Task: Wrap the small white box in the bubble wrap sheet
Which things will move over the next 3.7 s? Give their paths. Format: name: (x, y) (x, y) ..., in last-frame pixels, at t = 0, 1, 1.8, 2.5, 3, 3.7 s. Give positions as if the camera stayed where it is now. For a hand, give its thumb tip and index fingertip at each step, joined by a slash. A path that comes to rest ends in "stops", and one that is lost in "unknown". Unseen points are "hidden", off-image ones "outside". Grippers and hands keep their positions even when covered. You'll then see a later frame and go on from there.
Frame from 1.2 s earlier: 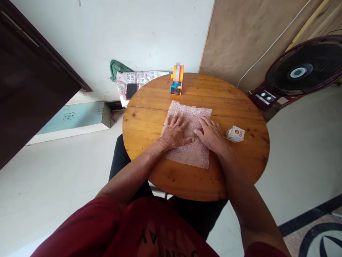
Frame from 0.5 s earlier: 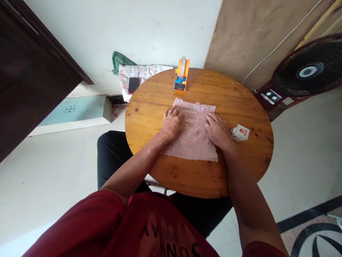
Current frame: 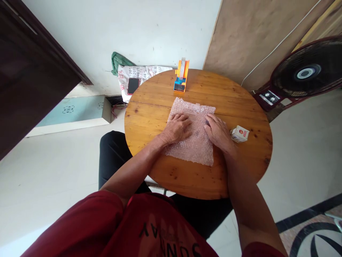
left hand: (190, 133)/(192, 124) (192, 142)/(193, 122) (200, 149)/(204, 131) stops
right hand: (206, 125)/(204, 116) (206, 127)/(205, 120) (207, 125)/(204, 119) (218, 120)/(209, 116) (209, 128)/(199, 124) (205, 127)/(201, 121)

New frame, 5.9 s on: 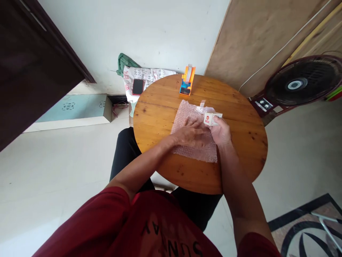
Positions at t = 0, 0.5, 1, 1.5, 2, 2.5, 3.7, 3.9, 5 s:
pink bubble wrap sheet: (194, 131) (192, 132) (192, 132) (192, 133) (193, 133) (192, 131) (197, 124) stops
small white box with red logo: (212, 119) (199, 128) (196, 130) (196, 130) (195, 130) (195, 131) (199, 129) stops
left hand: (201, 144)/(206, 132) (191, 119)/(195, 118) (188, 118)/(193, 115) (188, 119)/(193, 116) (188, 119)/(193, 116) (189, 115)/(195, 115) (193, 128)/(192, 129) (193, 126)/(192, 127) (195, 126)/(191, 128)
right hand: (214, 117)/(209, 115) (194, 133)/(194, 122) (195, 136)/(195, 127) (195, 137)/(194, 127) (194, 136)/(193, 127) (197, 134)/(196, 124) (206, 122)/(199, 124) (208, 121)/(200, 124) (205, 127)/(208, 130)

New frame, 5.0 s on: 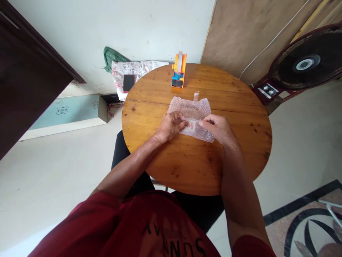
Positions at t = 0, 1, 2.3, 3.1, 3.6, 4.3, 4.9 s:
left hand: (188, 122)/(185, 125) (193, 122)/(186, 120) (172, 124)/(166, 122) (182, 126)/(177, 126) (186, 129)/(183, 128) (187, 123)/(185, 121) (186, 125)/(192, 126)
right hand: (200, 123)/(203, 127) (201, 124)/(197, 122) (189, 125)/(187, 128) (189, 125)/(187, 128) (189, 125)/(187, 128) (189, 126)/(186, 127) (196, 127)/(190, 133)

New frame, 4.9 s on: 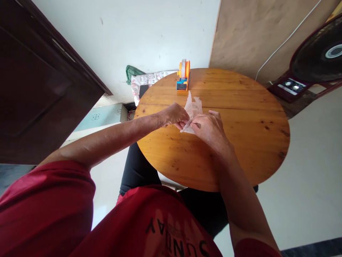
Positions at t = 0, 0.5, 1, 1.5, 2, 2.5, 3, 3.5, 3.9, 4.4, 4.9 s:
left hand: (186, 122)/(190, 122) (187, 124)/(186, 131) (188, 126)/(192, 125) (188, 126)/(192, 126) (189, 127)/(193, 125) (189, 127)/(192, 126) (190, 126)/(193, 126) (190, 126)/(193, 126) (190, 126)/(194, 126) (191, 127)/(193, 125) (188, 128)/(192, 124)
right hand: (195, 123)/(190, 129) (197, 122)/(195, 129) (202, 118)/(201, 123) (207, 117)/(208, 115) (196, 124)/(199, 120) (202, 123)/(207, 128) (201, 124)/(207, 126) (201, 120)/(204, 121) (198, 116)/(201, 115) (193, 115)/(195, 109) (195, 115)/(199, 104)

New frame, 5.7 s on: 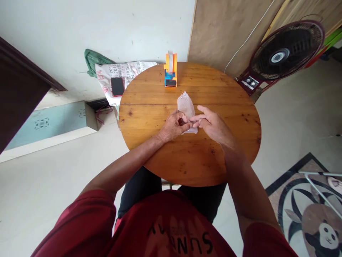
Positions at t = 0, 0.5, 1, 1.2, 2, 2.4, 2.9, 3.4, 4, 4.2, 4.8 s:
left hand: (192, 125)/(185, 125) (192, 127)/(185, 125) (191, 128)/(192, 121) (190, 129)/(191, 123) (190, 127)/(191, 121) (191, 127)/(191, 122) (190, 128)/(194, 119) (192, 129)/(192, 123) (191, 129)/(193, 122) (191, 129)/(194, 121) (192, 129)/(196, 123)
right hand: (198, 121)/(193, 106) (196, 125)/(194, 110) (197, 126)/(193, 113) (198, 125)/(194, 113) (196, 122)/(194, 118) (195, 121)/(192, 118) (196, 121)/(190, 119) (198, 107)/(201, 107) (189, 106)/(194, 108) (191, 104)/(195, 107) (193, 102)/(194, 106)

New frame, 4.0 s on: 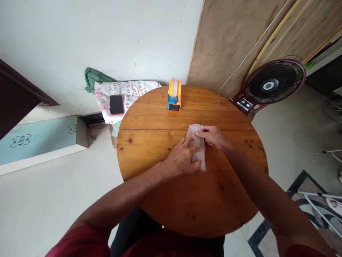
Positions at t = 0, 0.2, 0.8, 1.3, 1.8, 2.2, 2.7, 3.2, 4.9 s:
pink bubble wrap sheet: (197, 146) (198, 146) (198, 146) (198, 146) (198, 145) (200, 144) (199, 150) (196, 155) (195, 167)
left hand: (199, 160)/(199, 151) (199, 161)/(200, 150) (200, 161)/(202, 152) (199, 161)/(202, 153) (200, 161)/(200, 153) (200, 160)/(200, 152) (197, 158)/(188, 141) (195, 156)/(191, 147) unknown
right hand: (194, 134)/(199, 134) (197, 131)/(200, 134) (199, 129)/(199, 132) (196, 130)/(200, 133) (198, 128)/(201, 130) (201, 129)/(205, 132) (206, 145)/(208, 145) (205, 154)/(207, 155) (198, 175)/(191, 171)

